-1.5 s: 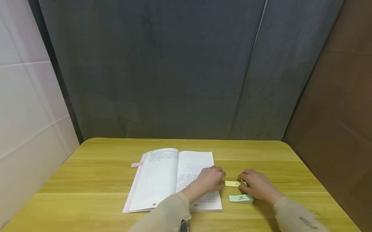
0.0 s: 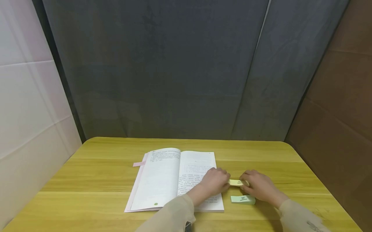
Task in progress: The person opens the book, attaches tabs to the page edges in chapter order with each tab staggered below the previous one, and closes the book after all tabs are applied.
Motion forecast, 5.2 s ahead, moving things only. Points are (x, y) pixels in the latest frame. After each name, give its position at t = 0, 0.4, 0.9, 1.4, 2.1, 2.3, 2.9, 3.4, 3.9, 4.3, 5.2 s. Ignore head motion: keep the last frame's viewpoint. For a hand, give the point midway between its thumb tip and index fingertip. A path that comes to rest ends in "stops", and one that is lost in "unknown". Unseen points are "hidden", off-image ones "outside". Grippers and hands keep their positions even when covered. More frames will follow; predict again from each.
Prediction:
yellow sticky tab pad: (237, 183) (231, 180) (219, 182) (210, 188) (205, 190) (206, 191) (208, 193) (208, 193) (212, 207) (216, 221) (214, 229)
single yellow sticky tab: hidden hidden hidden hidden (207, 189) (207, 189) (208, 193) (209, 191) (218, 182) (219, 176) (223, 168)
left hand: (218, 182) (213, 180) (200, 182) (191, 188) (189, 191) (189, 191) (190, 193) (188, 194) (191, 205) (194, 219) (195, 227)
right hand: (231, 182) (228, 180) (220, 182) (210, 186) (207, 190) (206, 192) (206, 199) (210, 194) (218, 183) (219, 177) (222, 169)

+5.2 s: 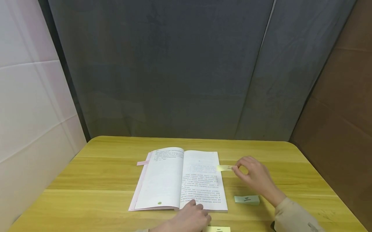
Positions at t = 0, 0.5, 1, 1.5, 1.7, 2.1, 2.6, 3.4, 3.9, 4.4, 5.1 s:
single yellow sticky tab: (227, 168) (227, 170) (226, 173) (226, 177) (226, 176) (226, 177) (227, 178) stops
left hand: (198, 226) (203, 203) (203, 186) (206, 183) (206, 184) (209, 186) (211, 185) (209, 185) (207, 187) (200, 185) (184, 183)
right hand: (226, 169) (224, 169) (223, 173) (223, 175) (223, 175) (223, 176) (224, 176) (228, 177) (228, 178) (227, 174) (225, 171)

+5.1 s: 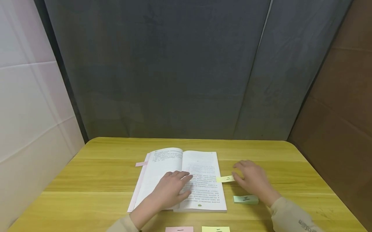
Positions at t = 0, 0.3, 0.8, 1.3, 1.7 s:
left hand: (184, 183) (181, 192) (180, 204) (178, 203) (175, 201)
right hand: (224, 170) (214, 181) (209, 206) stops

